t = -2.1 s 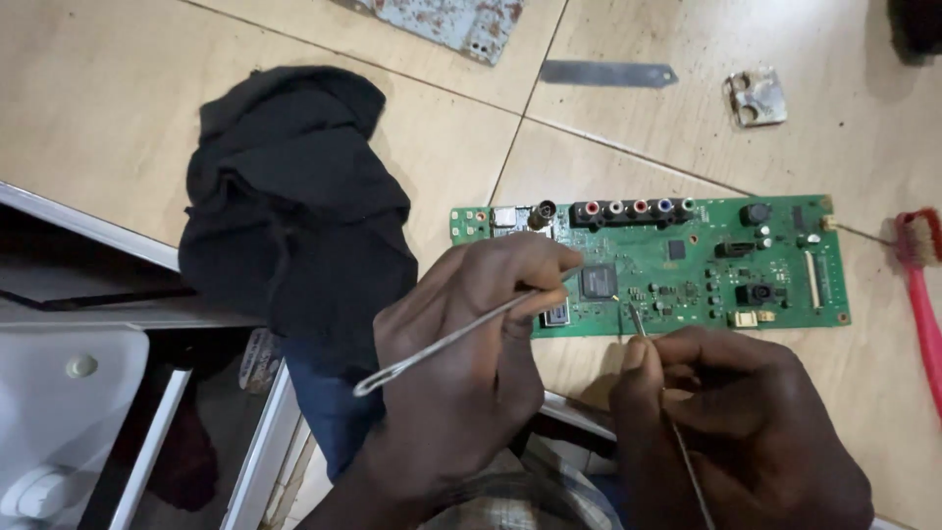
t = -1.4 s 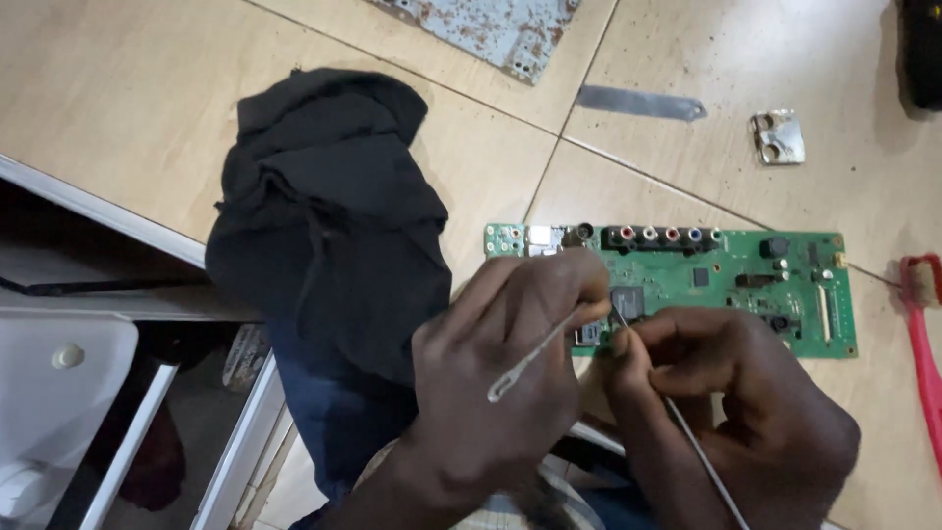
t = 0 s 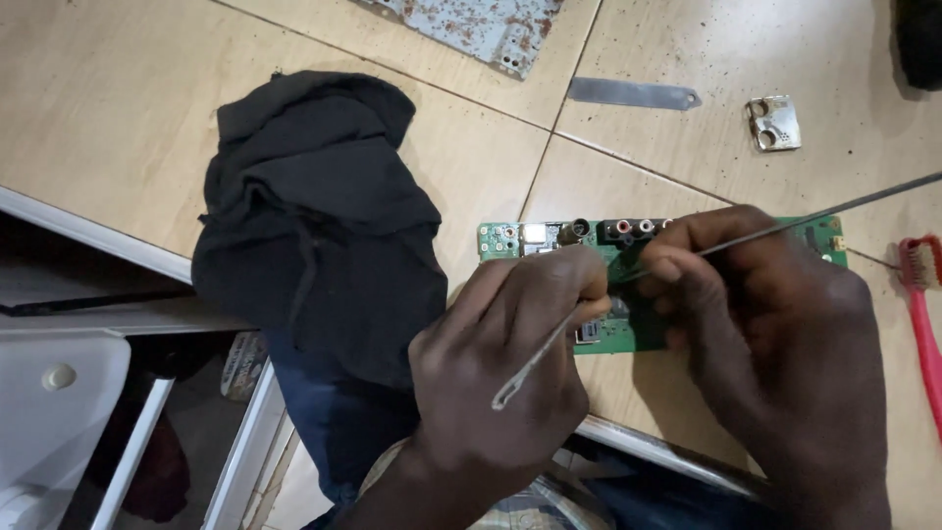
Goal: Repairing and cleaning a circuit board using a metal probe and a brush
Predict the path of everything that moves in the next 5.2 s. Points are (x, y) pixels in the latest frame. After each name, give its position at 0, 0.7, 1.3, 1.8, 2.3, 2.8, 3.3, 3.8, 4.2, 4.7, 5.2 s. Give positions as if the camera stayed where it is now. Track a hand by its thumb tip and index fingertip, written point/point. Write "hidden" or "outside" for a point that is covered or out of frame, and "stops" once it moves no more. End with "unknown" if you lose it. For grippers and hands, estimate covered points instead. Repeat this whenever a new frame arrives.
green circuit board: (636, 280) (636, 280) (636, 280) (636, 280) (636, 280) (636, 280) (636, 280) (684, 309) (686, 305) (681, 310) (683, 317)
long metal needle probe: (549, 344) (538, 339) (534, 328) (544, 326) (541, 327) (538, 319) (455, 340) (559, 161) (578, 169) (577, 161) (583, 159)
long metal needle probe: (780, 227) (805, 219) (826, 221) (812, 205) (803, 208) (815, 281) outside outside outside (799, 502) outside
pink toothbrush: (924, 336) (924, 336) (924, 336) (924, 336) (924, 336) (924, 336) (926, 347) (660, 368) (660, 362) (769, 342) (885, 375)
left hand: (556, 277)/(602, 301) (563, 274)/(610, 285) (586, 275)/(612, 284) (586, 276)/(608, 303) (573, 275)/(609, 301) (548, 302)/(612, 309) (559, 342)/(573, 338) (557, 244)/(599, 210) (558, 254)/(597, 212) (543, 254)/(597, 212) (556, 244)/(590, 208)
right hand: (664, 246)/(654, 285) (672, 247)/(658, 272) (686, 255)/(663, 271) (679, 261)/(663, 265) (678, 265)/(659, 261) (931, 288)/(855, 274) outside/(921, 378) (713, 407)/(723, 400) (668, 414)/(696, 431) (753, 400)/(760, 427) (883, 436)/(900, 471)

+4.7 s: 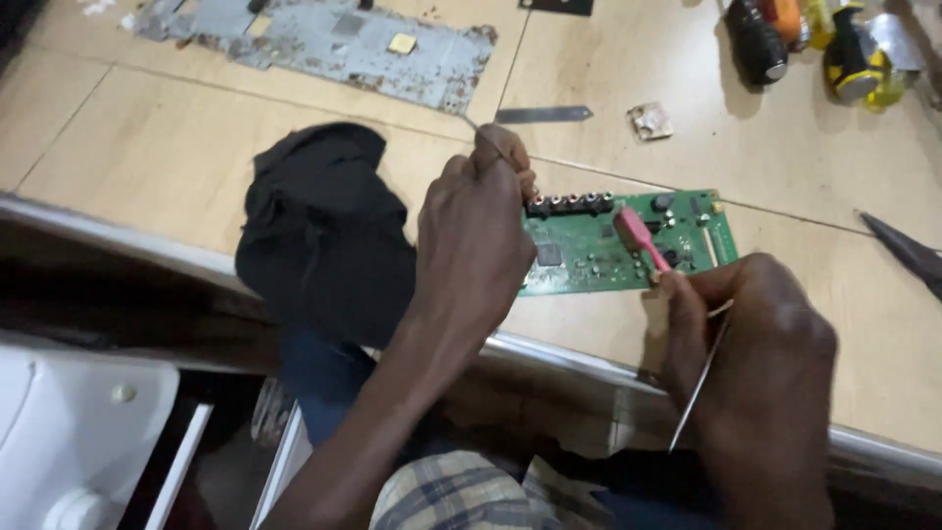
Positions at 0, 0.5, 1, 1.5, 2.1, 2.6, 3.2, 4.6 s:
green circuit board: (592, 246) (587, 246) (577, 249) (587, 244) (597, 247) (597, 247) (603, 233) (575, 229)
long metal needle probe: (497, 150) (501, 148) (426, 150) (491, 155) (424, 163) (451, 169) (510, 173) (537, 275)
long metal needle probe: (702, 375) (801, 417) (746, 422) (686, 410) (910, 397) (859, 379) (785, 354) (784, 395)
pink toothbrush: (655, 256) (726, 257) (676, 277) (594, 276) (843, 267) (832, 302) stops
left hand: (489, 222)/(516, 182) (498, 214)/(511, 179) (473, 168)/(478, 165) (480, 206)/(500, 178) (481, 169)/(488, 178) (523, 215)/(525, 201) (563, 196)/(570, 199) (542, 302)/(596, 281)
right hand: (655, 303)/(666, 326) (739, 303)/(759, 328) (699, 300)/(713, 322) (644, 301)/(655, 312) (852, 292)/(866, 297) (888, 320)/(874, 293) (727, 263)/(697, 253) (665, 336)/(688, 340)

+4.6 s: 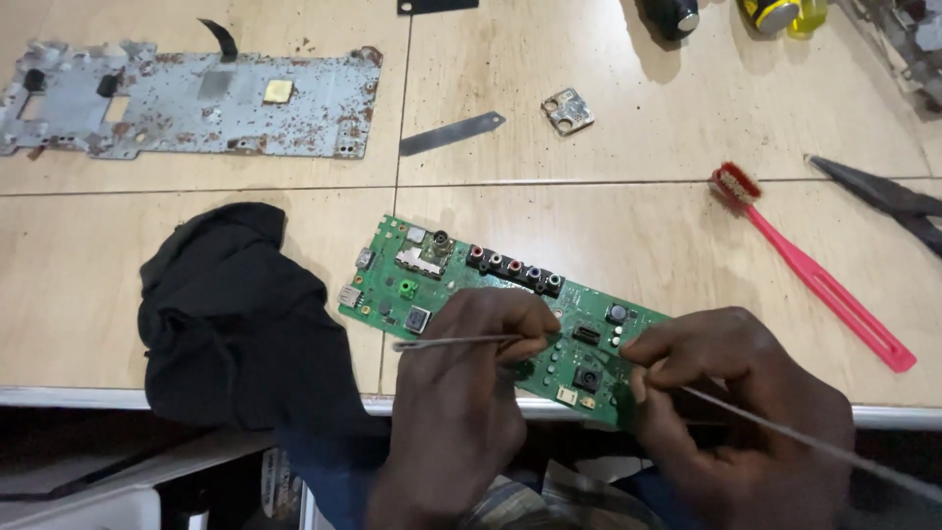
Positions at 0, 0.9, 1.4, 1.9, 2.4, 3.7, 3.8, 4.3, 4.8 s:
long metal needle probe: (478, 340) (490, 389) (497, 397) (498, 396) (497, 383) (541, 317) (533, 311) stops
long metal needle probe: (780, 428) (655, 457) (634, 432) (625, 411) (626, 401) (777, 424) (783, 408) (785, 374) (791, 381)
left hand: (493, 365)/(543, 334) (520, 334)/(539, 362) (516, 335)/(538, 358) (516, 347)/(545, 357) (519, 350)/(543, 364) (600, 306)/(596, 324) (587, 302)/(592, 317) (591, 308)/(595, 319) (612, 311)/(598, 325)
right hand: (636, 375)/(661, 377) (603, 419)/(606, 440) (617, 443)/(614, 392) (620, 449)/(618, 399) (645, 446)/(627, 389) (696, 404)/(689, 373) (703, 389)/(718, 381) (720, 366)/(715, 346) (747, 390)/(759, 365)

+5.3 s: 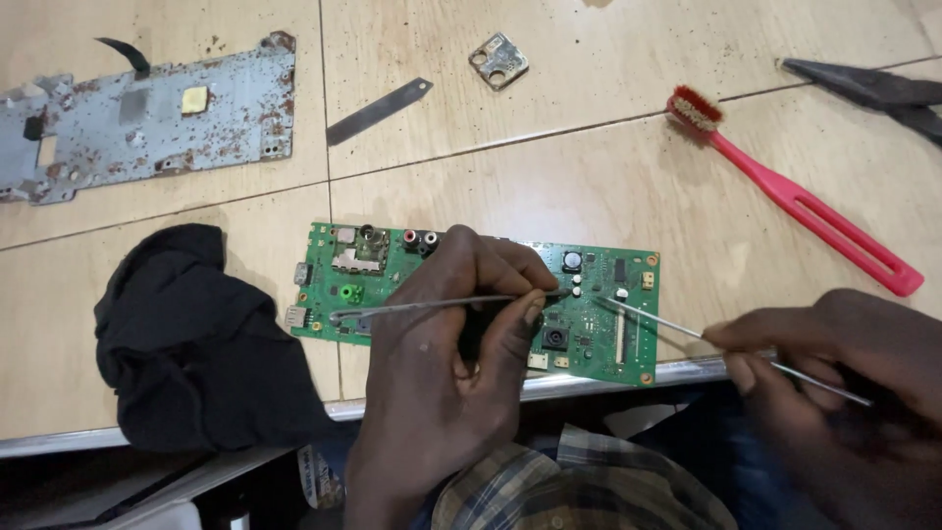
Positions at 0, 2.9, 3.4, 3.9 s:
long metal needle probe: (445, 303) (476, 277) (468, 281) (470, 296)
left hand: (532, 288)/(526, 297) (565, 252)/(563, 267) (560, 248)/(556, 271) (560, 264)/(557, 284)

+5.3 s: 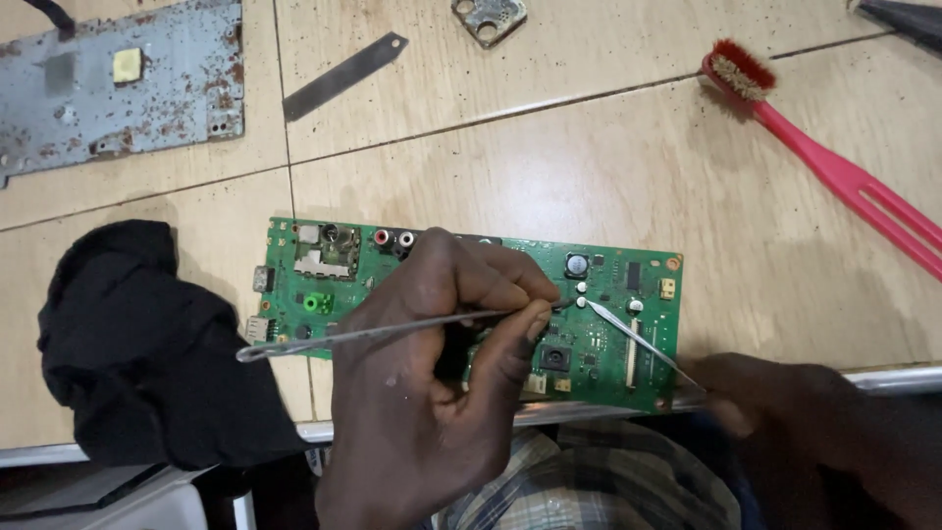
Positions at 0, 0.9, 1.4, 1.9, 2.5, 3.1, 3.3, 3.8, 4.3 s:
long metal needle probe: (400, 327) (409, 350) (413, 341) (412, 337) (398, 331) (412, 325) (415, 327) (425, 321) (433, 325)
long metal needle probe: (659, 355) (640, 345) (636, 343) (608, 385) (648, 306) (693, 293) (705, 317) (665, 283) (630, 285)
left hand: (536, 299)/(520, 310) (541, 302)/(530, 330) (550, 303)/(530, 328) (555, 304)/(534, 321) (529, 304)/(526, 308) (530, 312)/(524, 323) (530, 313)/(525, 322) (528, 319)/(519, 327) (527, 316)/(516, 332)

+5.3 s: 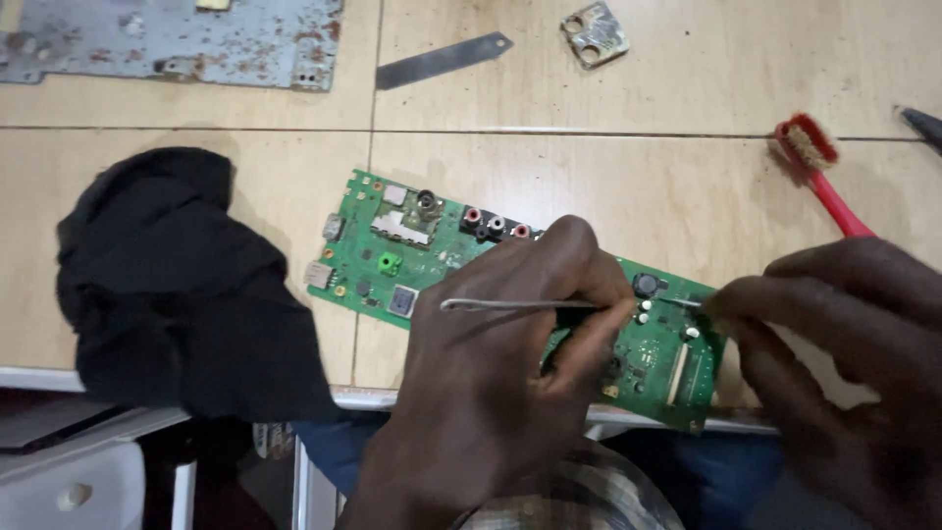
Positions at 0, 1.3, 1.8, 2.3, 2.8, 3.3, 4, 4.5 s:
long metal needle probe: (533, 305) (560, 323) (523, 301) (531, 320) (530, 337) (534, 341) (544, 328) (533, 331)
long metal needle probe: (684, 303) hidden hidden (692, 317) (672, 311) (678, 311) (765, 303) (679, 301)
left hand: (620, 298)/(603, 309) (607, 347)/(576, 350) (589, 324)/(583, 324) (620, 335)/(610, 327) (613, 323)/(602, 331) (615, 306)/(597, 336) (610, 316)/(588, 335) (619, 327)/(596, 335)

